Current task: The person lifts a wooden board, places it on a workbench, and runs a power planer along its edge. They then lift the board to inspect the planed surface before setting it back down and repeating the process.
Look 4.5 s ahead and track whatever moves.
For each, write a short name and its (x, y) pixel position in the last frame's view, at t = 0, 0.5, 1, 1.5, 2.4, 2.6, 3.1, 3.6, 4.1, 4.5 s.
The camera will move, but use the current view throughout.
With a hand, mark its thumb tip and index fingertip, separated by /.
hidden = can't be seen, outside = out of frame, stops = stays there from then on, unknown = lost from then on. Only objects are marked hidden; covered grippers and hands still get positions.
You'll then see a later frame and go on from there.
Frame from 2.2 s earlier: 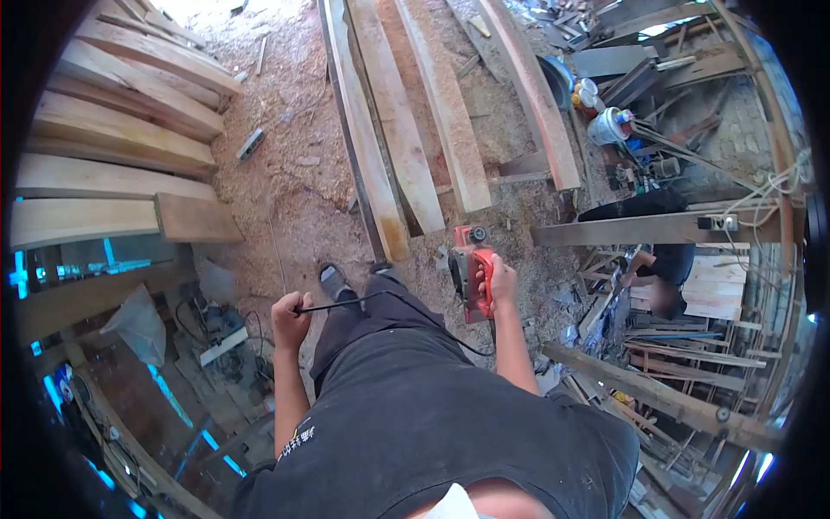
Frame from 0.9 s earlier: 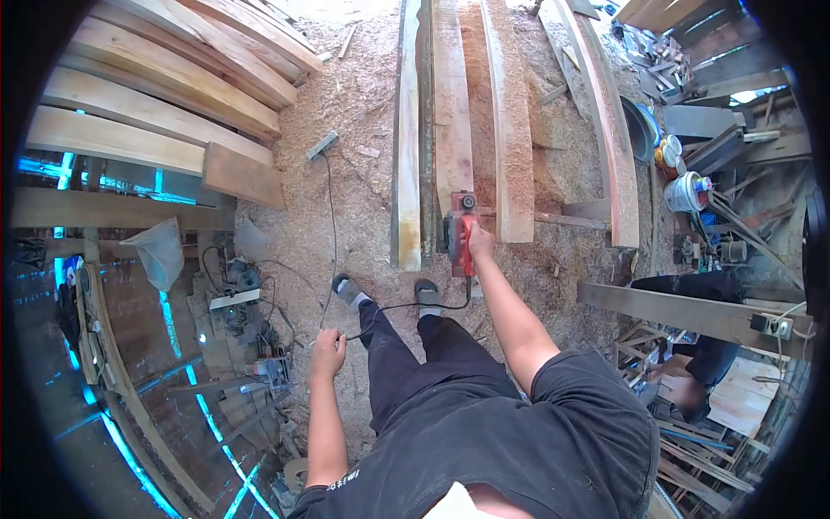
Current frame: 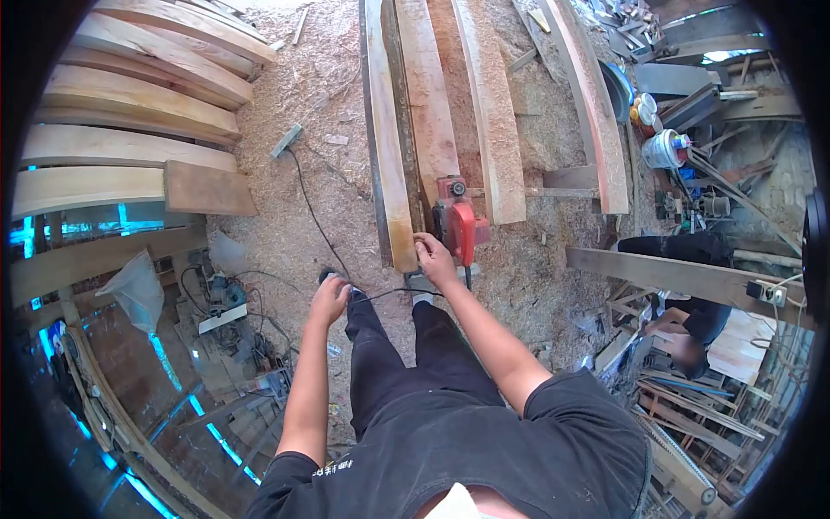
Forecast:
long wooden board with yellowish end: (388, 143) (387, 121) (391, 140) (389, 144) outside outside outside outside (399, 149) (393, 183)
black power cord: (376, 296) (327, 245) stops
left hand: (348, 289)/(345, 283) (409, 261)/(390, 238) (403, 283)/(391, 254) (394, 274)/(390, 249) unknown
right hand: (417, 243)/(415, 236) (418, 254)/(415, 244) (420, 275)/(418, 247) (422, 272)/(417, 244) unknown

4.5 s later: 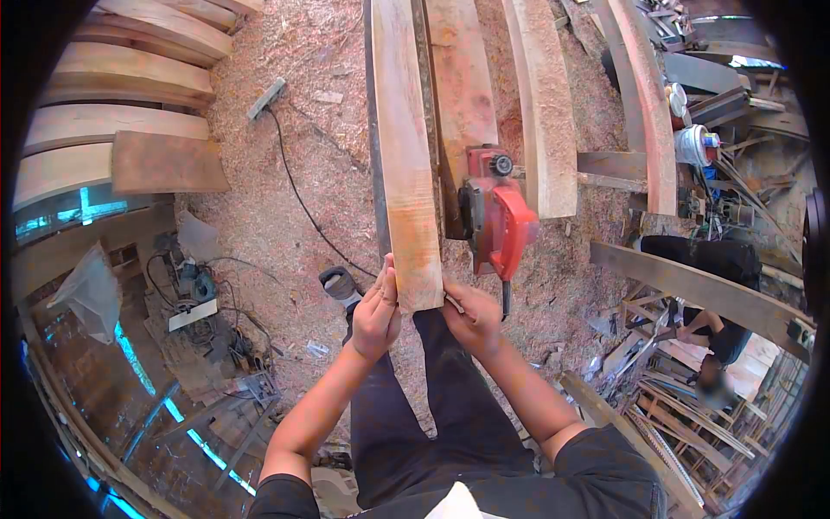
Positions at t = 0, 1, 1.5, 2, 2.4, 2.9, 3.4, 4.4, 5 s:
long wooden board with yellowish end: (405, 149) outside outside outside outside outside outside outside outside
left hand: (392, 295)/(389, 261) (229, 384)/(222, 359) (93, 315)/(92, 301) (66, 109)/(74, 85) outside outside outside outside outside
right hand: (442, 301)/(440, 277) (489, 370)/(515, 310) (60, 192)/(96, 90) outside outside outside outside outside outside

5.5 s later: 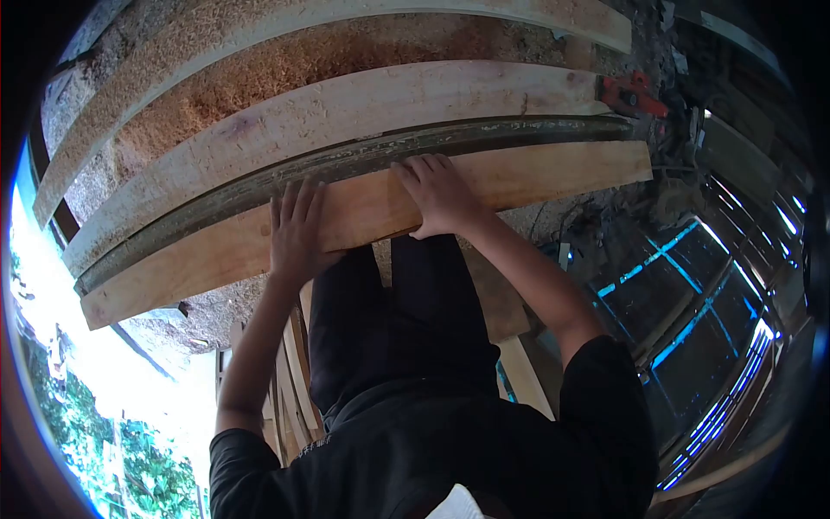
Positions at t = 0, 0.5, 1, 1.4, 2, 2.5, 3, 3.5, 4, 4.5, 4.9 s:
long wooden board with yellowish end: (370, 208) (365, 199) (364, 182) (203, 158) (203, 158) (203, 158) (203, 158) (91, 326) (88, 318) (90, 315) (95, 311)
left hand: (337, 248)/(329, 187) (328, 239)/(313, 175) (327, 224)/(309, 163) (299, 298)/(255, 276) (252, 425)/(230, 429) (207, 444)/(194, 444) (117, 384)/(111, 380) (87, 326)/(85, 327) (91, 323)/(89, 323) (93, 321)/(94, 321) (99, 316)/(99, 316)
right hand: (418, 232)/(398, 169) (417, 218)/(400, 159) (409, 207)/(402, 148) (403, 233)/(390, 197) (227, 382)/(187, 373) (151, 404)/(128, 397) (93, 349)/(84, 345) (77, 317)/(70, 313) (79, 314)/(74, 311) (81, 311)/(76, 307) (86, 308)/(81, 304)

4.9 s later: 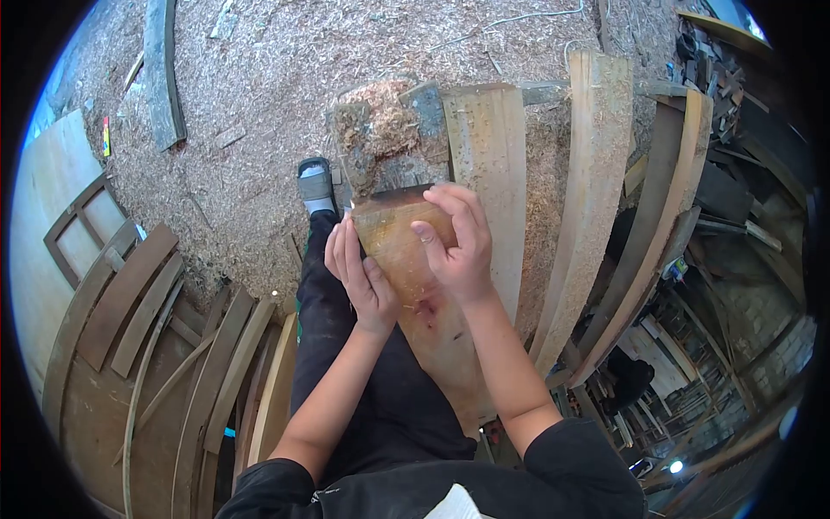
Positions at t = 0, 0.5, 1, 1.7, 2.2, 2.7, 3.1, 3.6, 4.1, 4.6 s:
long wooden board with yellowish end: (431, 311) (433, 305) (438, 300) (435, 304) (454, 370) (460, 380) (463, 408) stops
left hand: (369, 256)/(347, 220) (381, 255)/(357, 218) (377, 248)/(353, 212) (388, 254)/(363, 214) (386, 351)/(407, 327) (408, 347)/(442, 332) (431, 396)/(464, 394) (447, 430)/(468, 427) (458, 432)/(466, 421) (465, 444)/(473, 440)
right hand: (414, 221)/(430, 195) (432, 247)/(459, 191) (433, 239)/(461, 179) (441, 309)/(474, 286) (437, 385)/(469, 381) (437, 397)/(465, 392) (431, 421)/(452, 426) (431, 445)/(438, 445) (429, 456)/(435, 457) (461, 450)/(464, 451)

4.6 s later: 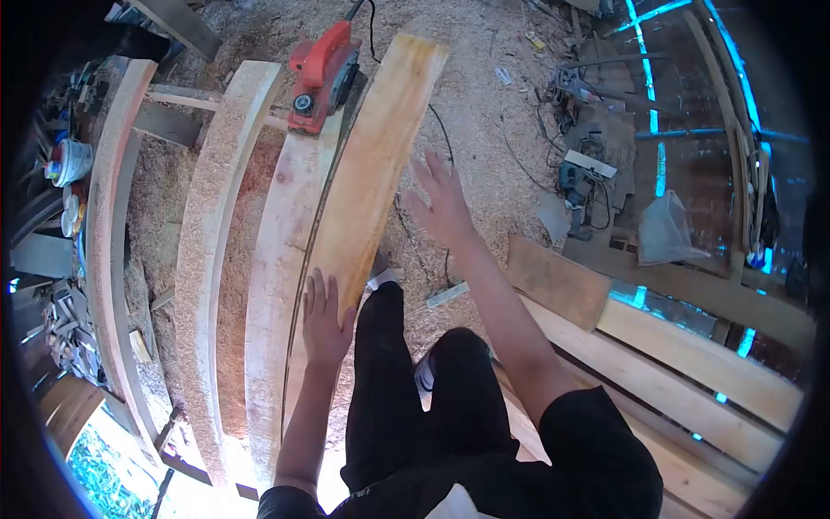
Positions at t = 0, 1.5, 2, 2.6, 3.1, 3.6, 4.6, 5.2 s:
long wooden board with yellowish end: (350, 221) (352, 212) (330, 261) (356, 196) (352, 206) (360, 210) (375, 113) hidden
left hand: (349, 308)/(331, 276) (362, 242)/(333, 249) (352, 222)/(329, 242) (423, 63)/(425, 92) (426, 66)/(429, 93) (437, 69)/(435, 95) unknown
right hand: (409, 194)/(417, 158) (412, 58)/(385, 28) (411, 55)/(358, 66) (407, 51)/(369, 69) (394, 61)/(369, 75) (405, 60)/(380, 68) unknown

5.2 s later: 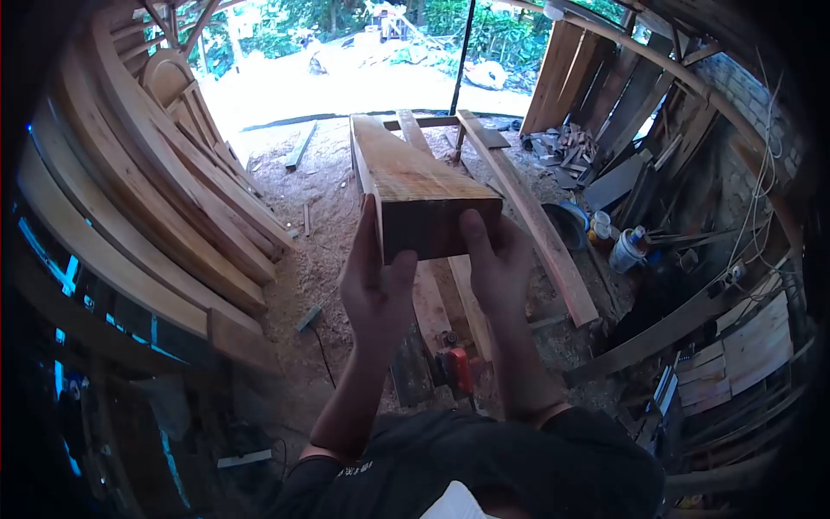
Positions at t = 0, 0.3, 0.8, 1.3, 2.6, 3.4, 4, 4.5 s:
long wooden board with yellowish end: (412, 175) (393, 137) (393, 130) (396, 122) (397, 122) (393, 130) (395, 183) (415, 300)
left hand: (407, 252)/(367, 204) (397, 204)/(356, 159) (396, 202)/(356, 155) (396, 188)/(362, 140) (394, 192)/(364, 146) (390, 200)/(364, 154) (397, 283)/(367, 230) (421, 393)/(400, 358)
right hand: (463, 212)/(455, 208) (462, 190)/(462, 169) (453, 209)/(466, 168) (460, 186)/(479, 149) (464, 193)/(484, 155) (455, 201)/(470, 170) (455, 271)/(467, 239) (450, 388)/(461, 351)

